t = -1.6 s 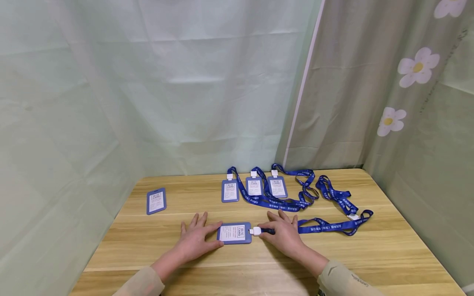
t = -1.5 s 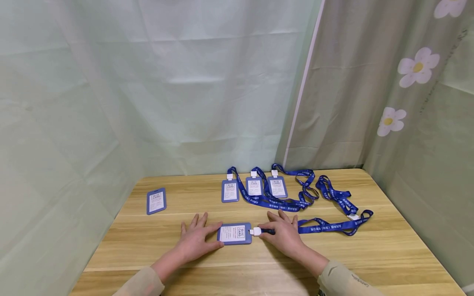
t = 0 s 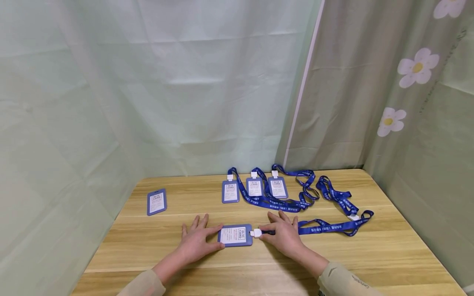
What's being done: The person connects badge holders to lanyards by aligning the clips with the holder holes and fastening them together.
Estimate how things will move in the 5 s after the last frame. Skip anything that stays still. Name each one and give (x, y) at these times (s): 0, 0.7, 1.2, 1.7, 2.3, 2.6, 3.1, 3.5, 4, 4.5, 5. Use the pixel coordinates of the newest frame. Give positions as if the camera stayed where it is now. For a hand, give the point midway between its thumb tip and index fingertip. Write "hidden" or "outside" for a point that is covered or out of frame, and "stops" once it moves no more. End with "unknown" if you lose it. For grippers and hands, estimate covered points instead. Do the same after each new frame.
blue badge holder: (235, 235) hidden hidden hidden (235, 235) (233, 235) (228, 236) (223, 237) (211, 237) (197, 232) (187, 229)
blue lanyard with white clip: (318, 229) (318, 229) (318, 229) (318, 230) (317, 230) (316, 230) (313, 231) (307, 232) (296, 233) (281, 231) (269, 226)

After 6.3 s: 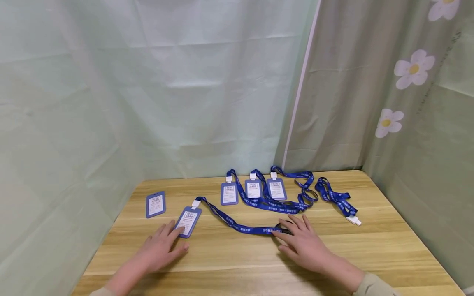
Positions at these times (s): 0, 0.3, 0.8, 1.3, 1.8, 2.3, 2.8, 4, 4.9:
blue badge holder: (188, 222) (188, 221) (190, 213) (194, 206) (199, 201) (205, 195) stops
blue lanyard with white clip: (247, 230) (244, 229) (242, 218) (244, 217) (244, 216) stops
left hand: (178, 238) (180, 242) (186, 232) (191, 224) (197, 218) (204, 210) (205, 208) (233, 219) (283, 246)
right hand: (267, 240) (265, 241) (260, 232) (259, 230) (259, 228) (259, 224) (258, 223) (302, 212) (348, 220)

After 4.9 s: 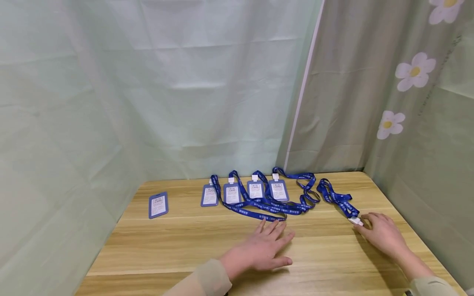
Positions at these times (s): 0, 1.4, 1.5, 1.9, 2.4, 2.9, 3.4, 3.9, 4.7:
blue lanyard with white clip: (338, 200) (346, 195) (350, 192) (364, 191) (399, 190) (367, 225) (356, 229) stops
right hand: (350, 221) (368, 187) (376, 178) (393, 160) (431, 138) (313, 214) (289, 231) (302, 227) (304, 242)

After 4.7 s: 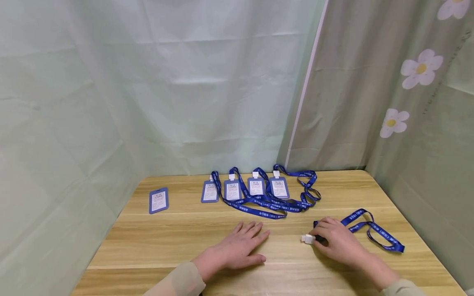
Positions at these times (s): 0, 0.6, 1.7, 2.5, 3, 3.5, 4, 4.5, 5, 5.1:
blue badge holder: (159, 201) (159, 201) (158, 200) (161, 202) (176, 207) (181, 213) (190, 220) (211, 232) (221, 236) (223, 238)
right hand: (303, 240) (307, 230) (299, 237) stops

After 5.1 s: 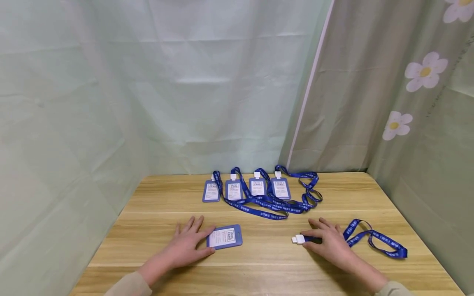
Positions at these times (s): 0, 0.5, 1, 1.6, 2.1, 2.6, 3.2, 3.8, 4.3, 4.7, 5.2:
blue lanyard with white clip: (361, 234) (357, 236) (352, 237) (348, 239) stops
blue badge holder: (224, 238) (242, 241) (248, 241) hidden hidden (255, 241) (256, 241) (257, 242) (257, 242) (257, 242) hidden
left hand: (207, 238) (225, 241) (228, 241) unknown
right hand: (295, 240) (287, 241) (284, 241) (280, 240) (278, 240) stops

